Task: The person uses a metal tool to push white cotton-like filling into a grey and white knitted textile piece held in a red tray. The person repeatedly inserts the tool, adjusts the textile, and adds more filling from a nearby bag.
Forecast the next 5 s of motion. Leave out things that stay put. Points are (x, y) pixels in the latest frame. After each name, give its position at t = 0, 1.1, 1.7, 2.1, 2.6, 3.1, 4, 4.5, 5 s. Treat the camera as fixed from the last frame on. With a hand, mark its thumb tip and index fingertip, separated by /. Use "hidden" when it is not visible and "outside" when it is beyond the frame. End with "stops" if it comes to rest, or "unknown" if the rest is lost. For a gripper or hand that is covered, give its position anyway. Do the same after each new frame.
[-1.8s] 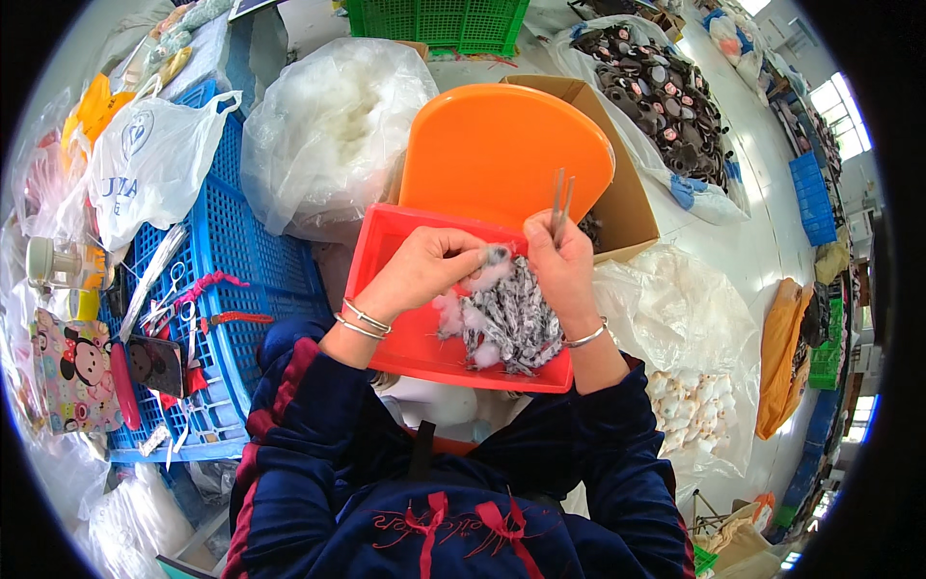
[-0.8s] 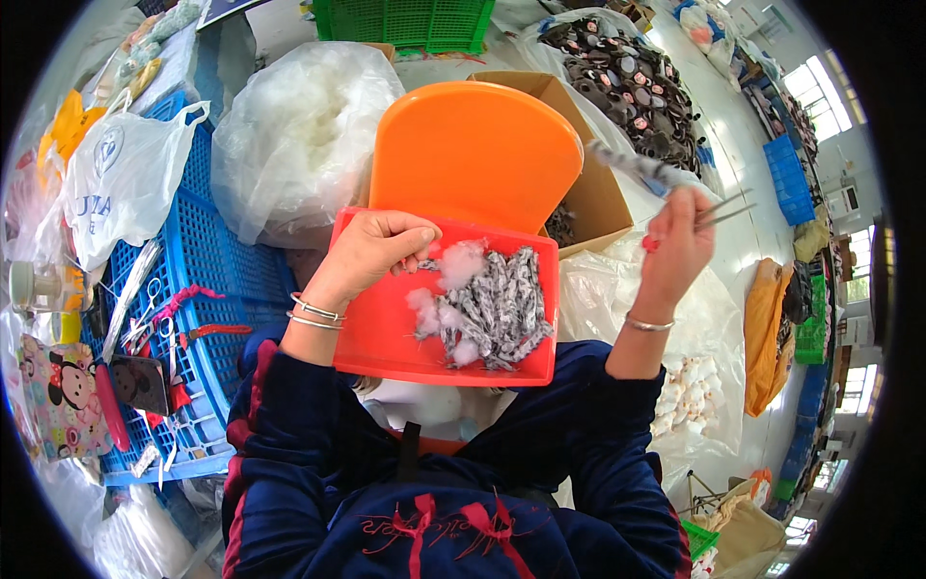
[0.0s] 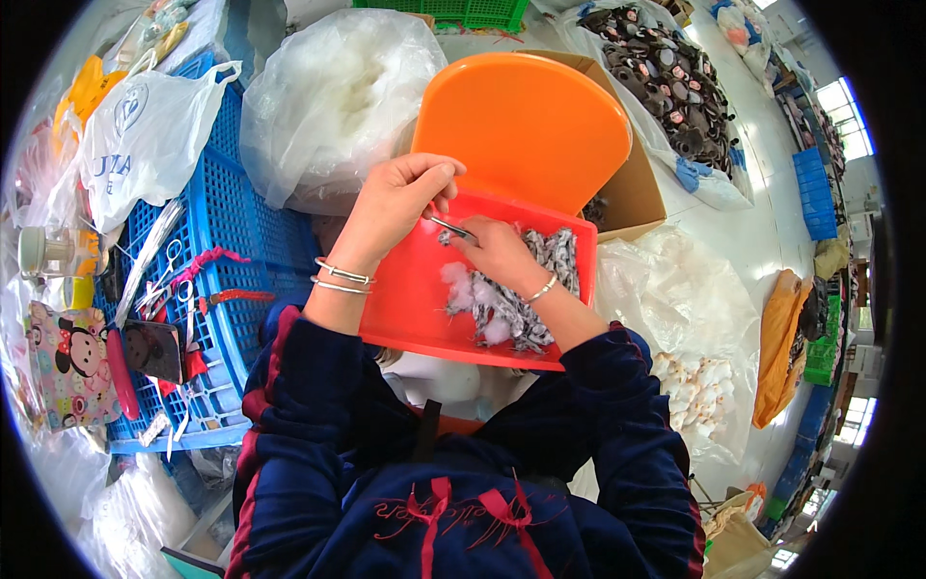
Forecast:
metal tweezers: (454, 230) (552, 184) (510, 206) (528, 203) (531, 203) (558, 186) (532, 200) (505, 206) (507, 210)
grey and white textile piece: hidden (504, 227) (438, 167) (444, 192) (456, 197) (450, 191) (450, 182) (432, 166) (432, 165)
clump of white filling: hidden (507, 292) (467, 247) stops
left hand: (445, 167)/(460, 175) (503, 249)/(494, 263) (438, 161)/(454, 184) (451, 167)/(468, 197) (465, 183)/(489, 195) (452, 165)/(481, 185) (485, 219)/(481, 228) (466, 184)/(472, 197) (464, 186)/(469, 204)
right hand: (460, 239)/(465, 230) (521, 200)/(519, 208) (492, 227)/(485, 220) (494, 229)/(491, 230) (495, 220)/(491, 206) (532, 195)/(525, 202) (507, 214)/(507, 223) (517, 220)/(512, 216) (524, 223)/(525, 223)

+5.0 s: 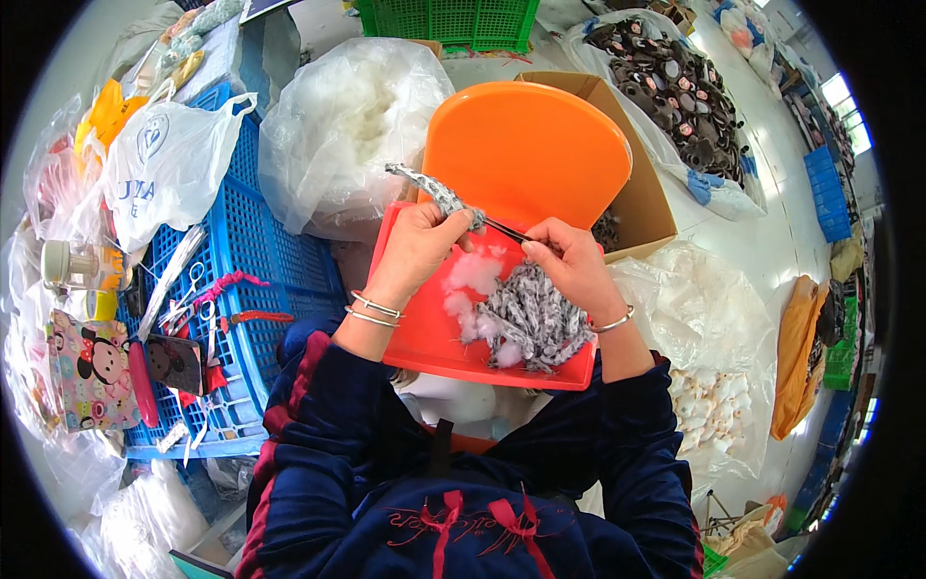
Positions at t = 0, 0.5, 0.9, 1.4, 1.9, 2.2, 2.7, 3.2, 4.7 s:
grey and white textile piece: (438, 194) (442, 191) (443, 191) (447, 189) (463, 206) (467, 208) (458, 203) (457, 193) (452, 189)
left hand: (469, 213)/(476, 230) (475, 218)/(478, 233) (477, 220)/(477, 233) (479, 223)/(477, 230) (484, 226)/(467, 247) (488, 233)/(477, 251) (483, 227)/(487, 233) (473, 208)/(486, 221) (466, 203)/(479, 211)
right hand: (528, 247)/(530, 247) (529, 250)/(533, 248) (531, 250)/(536, 249) (537, 250)/(542, 251) (538, 257)/(542, 258) (532, 261)/(535, 265) (515, 257)/(519, 261) (504, 251)/(506, 256) (506, 251)/(508, 255)

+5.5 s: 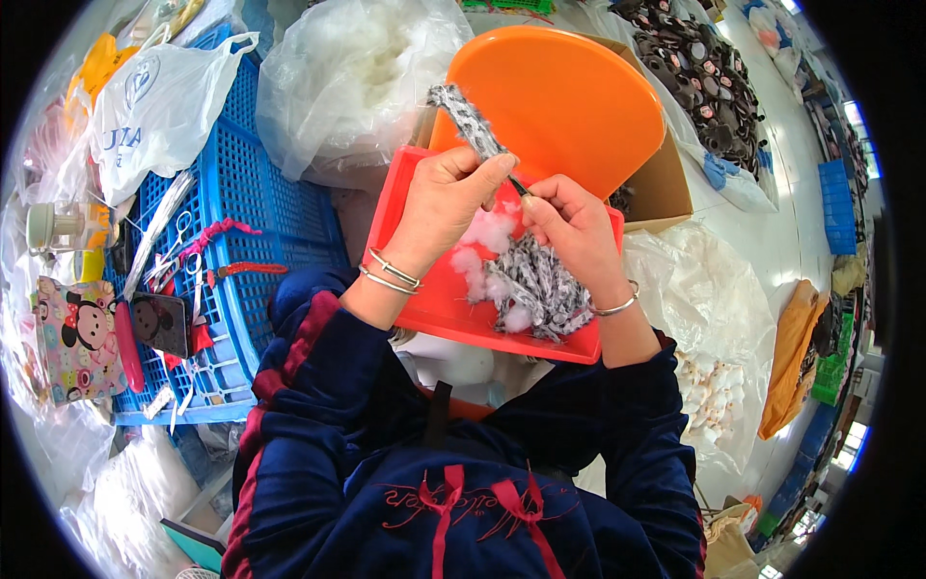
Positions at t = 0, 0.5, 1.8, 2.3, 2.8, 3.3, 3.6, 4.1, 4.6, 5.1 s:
metal tweezers: (522, 191) hidden (510, 208) (509, 211) (495, 218) (534, 202) (507, 210) (533, 199) (546, 210) (533, 200)
grey and white textile piece: (470, 124) (407, 94) (413, 126) (460, 138) (433, 134) (441, 123) (448, 132) (459, 130) (474, 144) (450, 127)
clump of white filling: (492, 229) (491, 231) (475, 212) (480, 204) (469, 213) (467, 213) (473, 222) (497, 205) (514, 224) (505, 208)
left hand: (498, 159)/(502, 172) (449, 116)/(458, 124) (412, 120)/(437, 134) (452, 134)/(480, 148) (425, 132)/(454, 147) (439, 131)/(463, 145) (451, 143)/(473, 148) (469, 147)/(490, 162) (500, 175)/(516, 189) (482, 156)/(495, 162)
right hand: (530, 202)/(530, 205) (518, 241)/(524, 230) (482, 232)/(474, 223) (486, 234)/(483, 235) (472, 238)/(479, 223) (530, 211)/(532, 202) (513, 224)/(518, 212) (543, 213)/(550, 212) (533, 217)/(534, 215) (536, 214)/(536, 210)

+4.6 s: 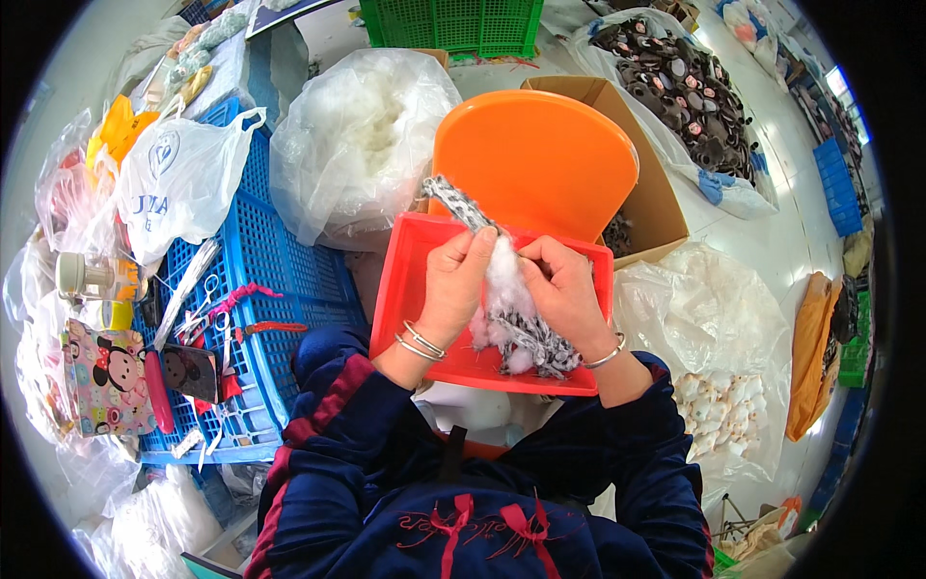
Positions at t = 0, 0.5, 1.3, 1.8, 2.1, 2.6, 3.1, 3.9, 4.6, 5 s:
metal tweezers: (532, 259) (520, 251) (534, 261) (541, 256) (538, 256) (576, 212) (543, 236) (592, 203) (611, 204) (660, 218)
grey and white textile piece: (462, 207) (439, 193) (471, 217) (491, 236) (496, 234) (505, 247) (518, 264) (539, 243) (548, 237) (591, 220)
clump of white filling: (503, 275) (491, 263) (506, 274) (511, 280) (511, 283) (502, 305) (501, 313) stops
left hand: (486, 232)/(503, 243) (470, 217)/(482, 221) (495, 237)/(499, 246) (494, 239)/(501, 239) (504, 247)/(513, 244) (506, 246)/(517, 255) (523, 274)/(524, 293) (516, 274)/(515, 297) (509, 258)/(513, 255) (506, 251)/(508, 244)
right hand: (522, 266)/(522, 264) (525, 264)/(525, 260) (518, 268)/(520, 263) (533, 261)/(531, 256) (524, 262)/(521, 261) (550, 246)/(550, 242) (532, 254)/(532, 258) (557, 225)/(554, 228) (573, 219)/(569, 226) (633, 204)/(627, 204)

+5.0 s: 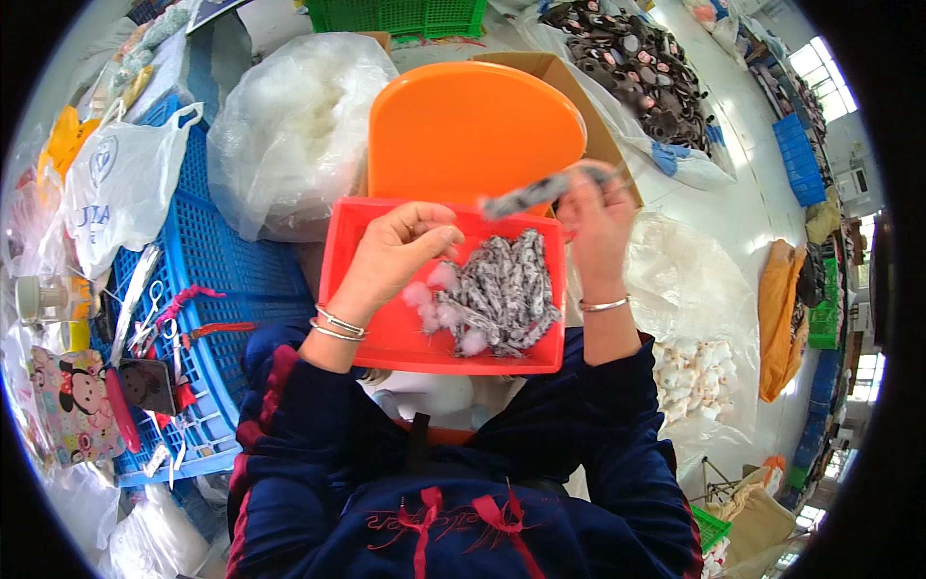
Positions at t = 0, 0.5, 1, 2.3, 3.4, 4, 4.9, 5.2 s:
metal tweezers: (612, 185) (662, 160) (457, 252) (429, 269) (459, 245) (506, 190) (474, 206) (465, 219)
grey and white textile piece: hidden hidden hidden hidden hidden (460, 218) (396, 196) (387, 188)
clump of white filling: (440, 276) (440, 276) (440, 276) (394, 251) (394, 256) (394, 256) hidden hidden
left hand: (448, 229)/(451, 222) (423, 207)/(430, 207) (399, 190)/(409, 192) (398, 187)/(409, 191) (414, 202)/(417, 202) (458, 246)/(466, 253) (443, 216)/(440, 226) (433, 209)/(435, 215)
right hand: (583, 172)/(576, 173) (637, 159)/(636, 166) (461, 262)/(470, 253) (434, 293)/(437, 285) (463, 281)/(474, 277) (484, 217)/(474, 231) (488, 224)/(486, 226) (483, 235)/(485, 226)

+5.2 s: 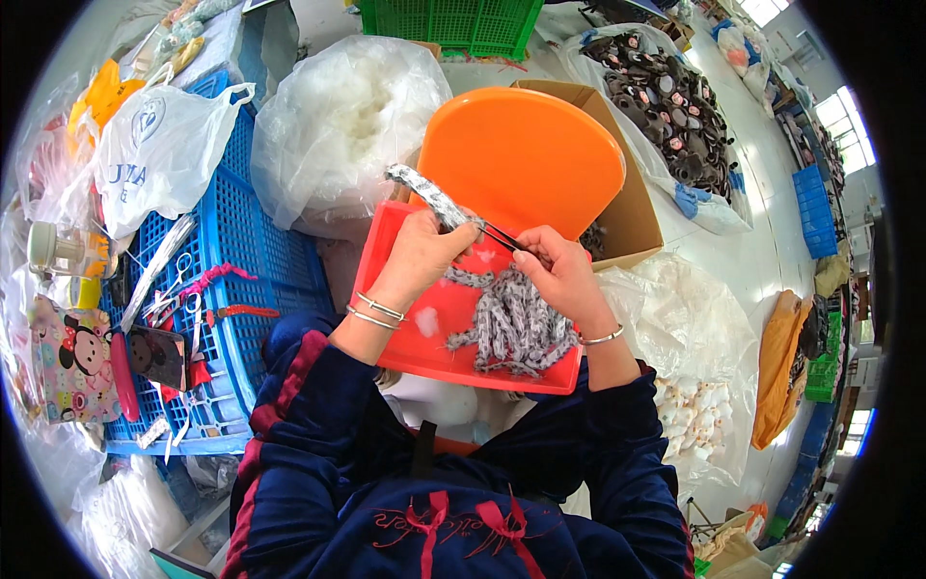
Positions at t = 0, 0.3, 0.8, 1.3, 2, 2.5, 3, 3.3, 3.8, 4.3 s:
grey and white textile piece: (434, 198) (432, 195) (434, 195) (440, 197) (452, 203) (454, 196) stops
left hand: (476, 225)/(476, 231) (475, 223)/(477, 232) (474, 224)/(475, 235) (475, 230)/(472, 237) (480, 235)/(467, 250) stops
right hand: (519, 256)/(521, 247) (521, 254)/(527, 253) (524, 256)/(529, 255) (529, 257)/(534, 258) (528, 265)/(535, 267) stops

